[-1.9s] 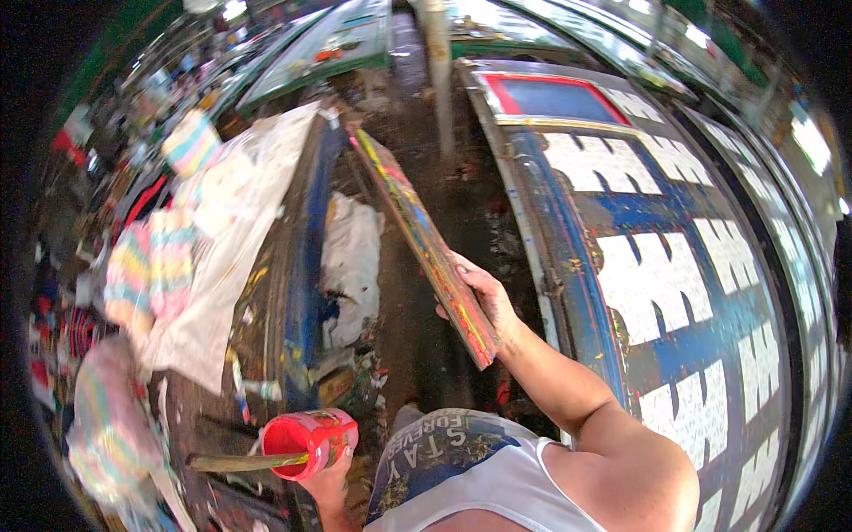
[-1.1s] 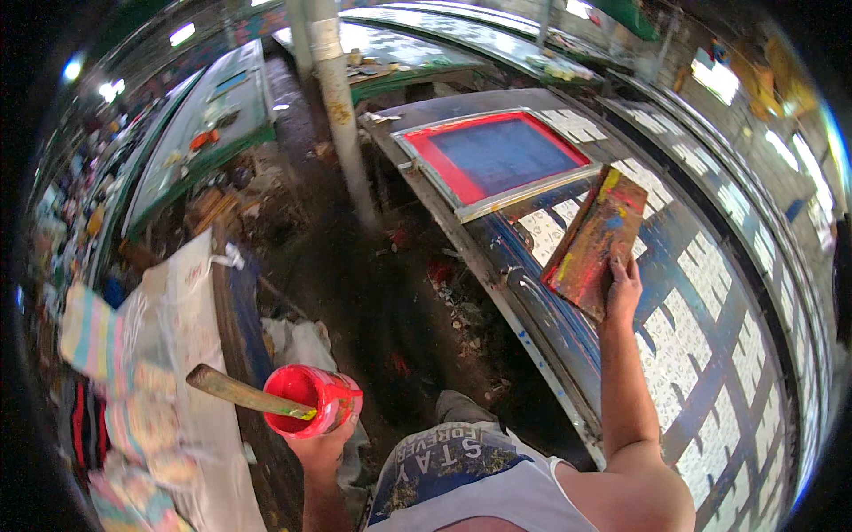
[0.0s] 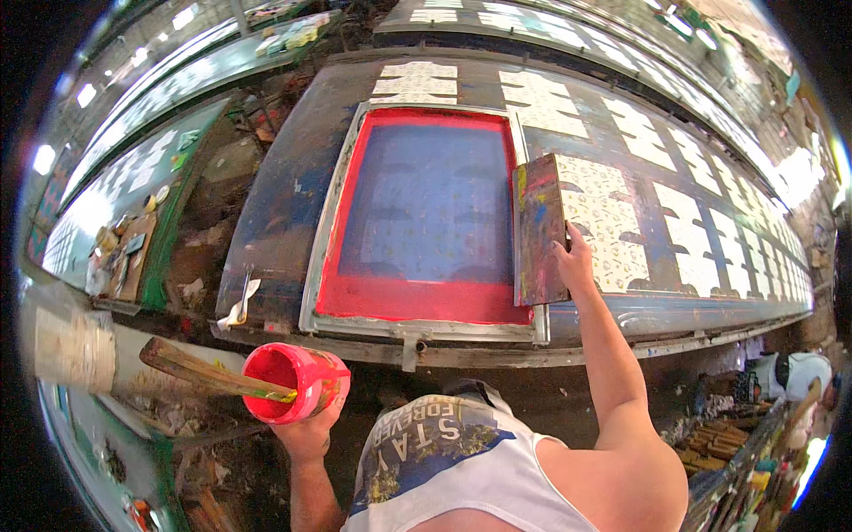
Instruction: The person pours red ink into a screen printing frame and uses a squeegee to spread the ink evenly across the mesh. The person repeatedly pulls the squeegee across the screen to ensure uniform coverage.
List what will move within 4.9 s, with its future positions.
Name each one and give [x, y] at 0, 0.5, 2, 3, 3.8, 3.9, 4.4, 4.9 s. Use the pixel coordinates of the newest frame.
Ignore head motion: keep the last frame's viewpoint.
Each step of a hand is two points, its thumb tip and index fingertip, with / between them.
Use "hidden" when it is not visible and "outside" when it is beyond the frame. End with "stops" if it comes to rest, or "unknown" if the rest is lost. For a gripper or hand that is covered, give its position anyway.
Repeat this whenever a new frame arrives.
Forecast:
red ink jar: [297, 383] [282, 340] [395, 297] [425, 308] [442, 291] [449, 292] [472, 284] [483, 286]
wooden stirring stick: [220, 376] [239, 306] [394, 268] [532, 328] [536, 309] [547, 313] [541, 301] [544, 304]
left hand: [338, 392]/[284, 358] [318, 361]/[277, 319] [394, 325]/[376, 261] [414, 326]/[412, 273] [421, 303]/[438, 256] [424, 301]/[445, 258] [442, 278]/[477, 254] [452, 277]/[491, 256]
right hand: [554, 242]/[563, 219] [547, 243]/[559, 224] [481, 284]/[406, 285] [656, 363]/[555, 349] [583, 329]/[565, 317] [601, 332]/[585, 323] [575, 328]/[563, 317] [588, 339]/[577, 326]

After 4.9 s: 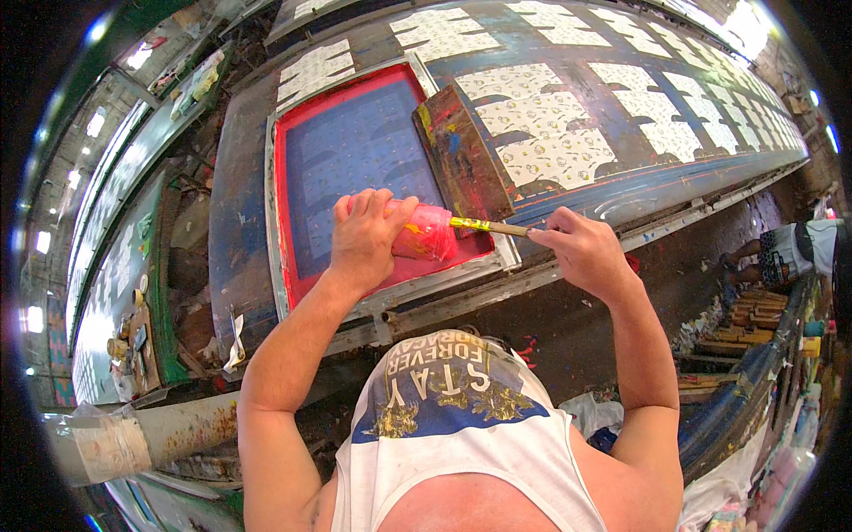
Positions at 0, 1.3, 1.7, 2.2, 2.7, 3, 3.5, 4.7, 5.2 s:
red ink jar: [421, 233] [272, 301] [288, 294] [373, 254] [395, 238] [381, 248] [367, 234] [208, 238] [213, 236]
wooden stirring stick: [490, 226] [292, 297] [308, 289] [457, 257] [519, 247] [503, 228] [478, 249] [181, 199] [180, 204]
left hand: [389, 237]/[414, 201] [258, 309]/[265, 273] [273, 303]/[281, 265] [350, 259]/[367, 221] [367, 248]/[384, 208] [361, 258]/[365, 219] [359, 251]/[348, 208] [250, 233]/[217, 232] [253, 234]/[213, 238]
right hand: [554, 246]/[535, 237] [384, 286]/[355, 281] [408, 273]/[382, 269] [543, 259]/[520, 251] [618, 262]/[594, 247] [608, 243]/[580, 226] [586, 252]/[558, 241] [285, 150]/[241, 159] [373, 231]/[340, 225]

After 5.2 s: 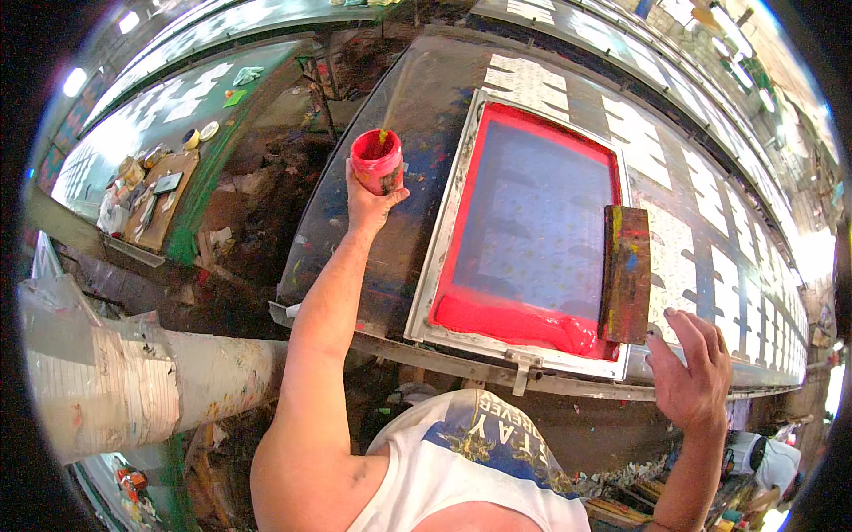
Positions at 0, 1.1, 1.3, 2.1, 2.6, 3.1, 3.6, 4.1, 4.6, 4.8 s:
paint-stained wooden squeegee: [624, 274] [624, 274] [624, 274] [624, 274] [620, 277] [609, 239] [557, 331] [541, 343] [549, 275] [553, 221]
left hand: [409, 191]/[353, 155] [314, 235]/[309, 247] [305, 227]/[307, 240] [409, 221]/[402, 203] [441, 215]/[425, 203] [432, 211]/[428, 201] [440, 216]/[445, 202] [438, 218]/[444, 204] [428, 219]/[437, 207] [429, 224]/[439, 209]
right hand: [657, 348]/[656, 336] [621, 388]/[614, 378] [614, 388]/[607, 375] [652, 304]/[663, 285] [633, 273]/[635, 274] [631, 266]/[634, 253] [582, 344]/[576, 328] [553, 358]/[548, 339] [551, 285]/[547, 265] [560, 227]/[551, 213]

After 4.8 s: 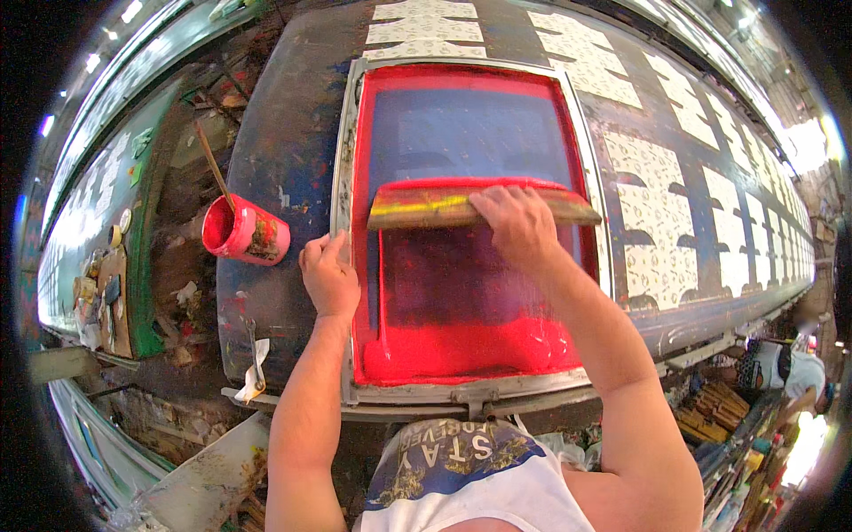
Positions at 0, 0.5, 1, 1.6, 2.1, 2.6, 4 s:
paint-stained wooden squeegee: [482, 206] [472, 110] [479, 88] [480, 114] [502, 271] [493, 358] [638, 337]
left hand: [336, 254]/[341, 232] [336, 256]/[339, 235] [338, 254]/[339, 235] [337, 251]/[338, 233] [343, 230]/[341, 219] [353, 230]/[345, 221] [336, 245]/[326, 232]
right hand: [493, 213]/[477, 196] [482, 115]/[465, 102] [491, 93]/[470, 81] [495, 115]/[475, 106] [520, 286]/[501, 272] [509, 383]/[487, 361] [624, 341]/[617, 327]

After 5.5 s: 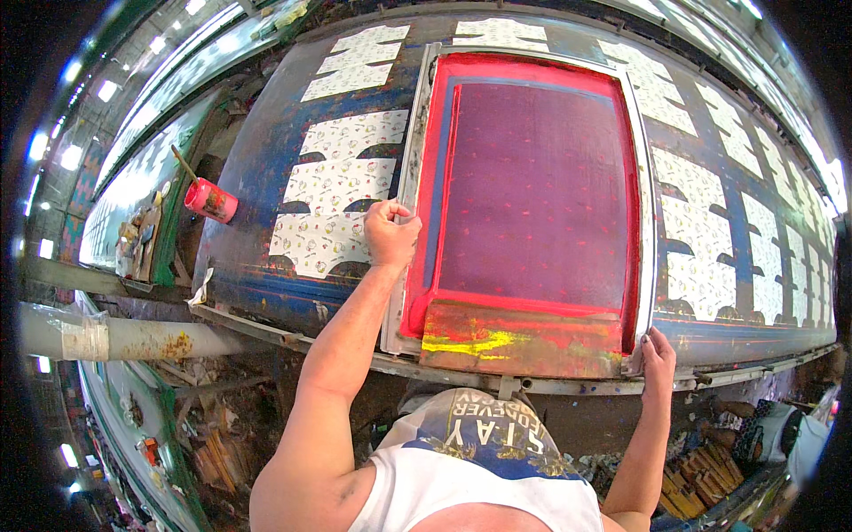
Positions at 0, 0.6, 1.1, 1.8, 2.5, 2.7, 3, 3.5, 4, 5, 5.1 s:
paint-stained wooden squeegee: [522, 340] [522, 340] [524, 342] [549, 320] [539, 282] [544, 210] [539, 125] [536, 95] [546, 100] [546, 211] [545, 249]
screen printing frame with red-edged mesh: [528, 199] [539, 212] [535, 215] [531, 217] [532, 212] [532, 209] [530, 207] [527, 205] [528, 203] [530, 212] [530, 215]
left hand: [413, 218]/[402, 216] [413, 221]/[403, 219] [420, 222]/[414, 203] [428, 209]/[429, 199] [425, 217]/[426, 204] [421, 222]/[422, 207] [419, 226]/[419, 210] [417, 226]/[417, 210] [417, 225]/[417, 210] [420, 217]/[421, 204] [421, 215]/[421, 202]
right hand: [644, 339]/[644, 329] [632, 350]/[647, 326] [564, 378]/[555, 356] [566, 332]/[547, 311] [554, 291]/[540, 268] [557, 215]/[541, 196] [548, 122]/[536, 113] [552, 98]/[532, 87] [555, 100]/[539, 90] [565, 216]/[549, 204] [562, 253]/[546, 240]

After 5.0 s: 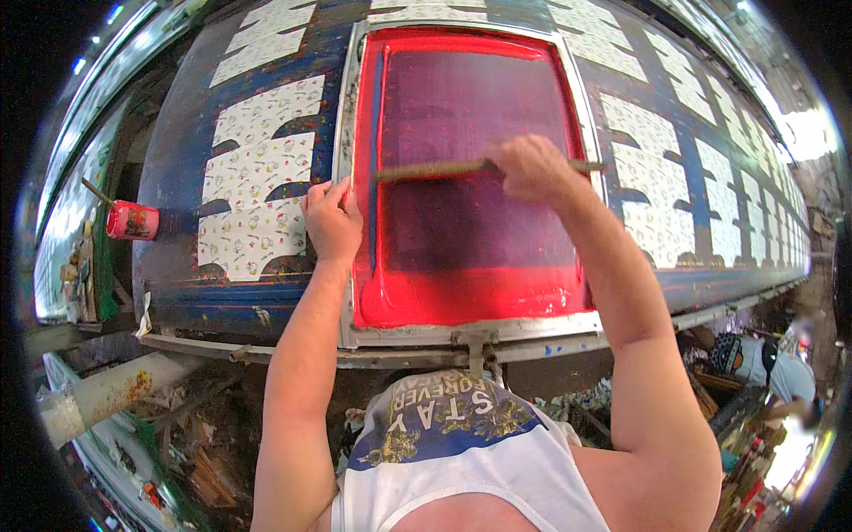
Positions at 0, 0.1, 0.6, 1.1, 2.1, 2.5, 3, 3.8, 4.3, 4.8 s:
paint-stained wooden squeegee: [489, 169] [490, 213] [488, 323] [503, 331] [527, 322] [527, 322] [527, 322] [527, 322] [645, 309] [665, 291]
screen printing frame with red-edged mesh: [470, 170] [470, 173] [479, 175] [472, 168] [491, 167] [527, 161] [631, 179] [655, 192] [633, 189] [648, 199]
left hand: [348, 192]/[347, 177] [349, 190]/[347, 175] [359, 188]/[349, 168] [338, 190]/[331, 171] [331, 201]/[325, 182] [353, 184]/[349, 169] [500, 179]/[496, 168] [551, 194]/[548, 188] [556, 198]/[553, 181] [584, 188]/[569, 176]
right hand: [510, 172]/[491, 160] [511, 213]/[492, 201] [510, 327]/[490, 304] [543, 334]/[538, 306] [601, 256]/[604, 240] [631, 241]/[630, 227] [691, 245]/[689, 233] [704, 261]/[702, 248] [678, 328]/[676, 310] [680, 301]/[669, 284]

